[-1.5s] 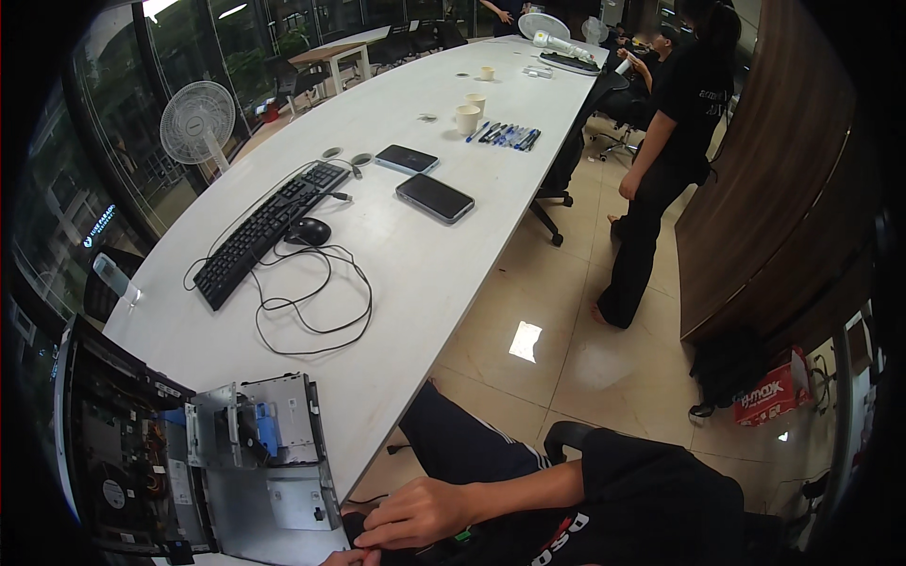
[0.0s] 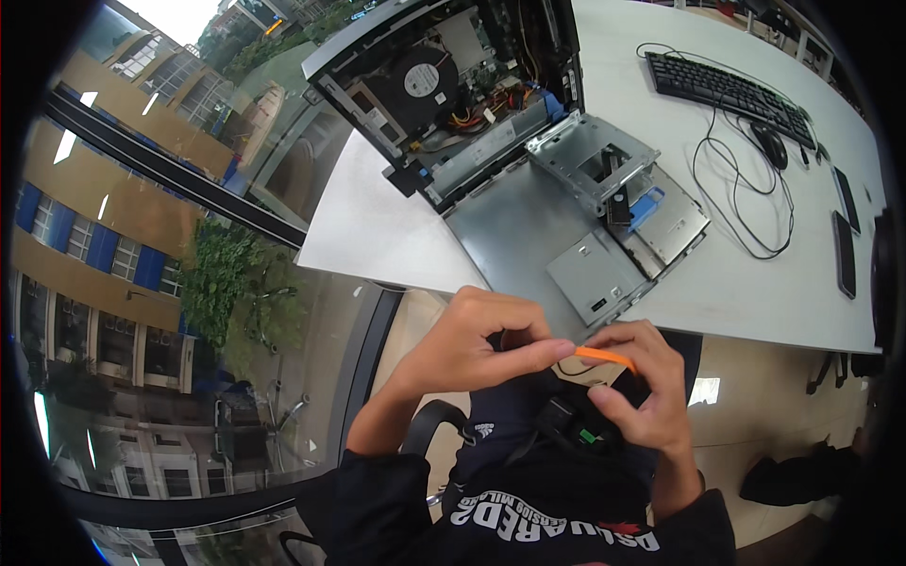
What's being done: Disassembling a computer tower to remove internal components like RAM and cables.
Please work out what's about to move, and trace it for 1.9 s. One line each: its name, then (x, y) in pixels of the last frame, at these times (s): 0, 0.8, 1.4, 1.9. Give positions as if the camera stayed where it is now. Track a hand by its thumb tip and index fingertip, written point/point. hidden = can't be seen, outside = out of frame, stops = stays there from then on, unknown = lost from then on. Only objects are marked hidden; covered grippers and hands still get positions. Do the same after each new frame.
orange SATA cable: (606, 355) (518, 161) (494, 138) (454, 119)
left hand: (555, 352)/(538, 355) (335, 70)/(308, 59) (317, 61)/(307, 58) (323, 58)/(298, 58)
right hand: (587, 391)/(594, 361) (539, 200)/(517, 165) (472, 146)/(460, 140) (424, 123)/(423, 123)

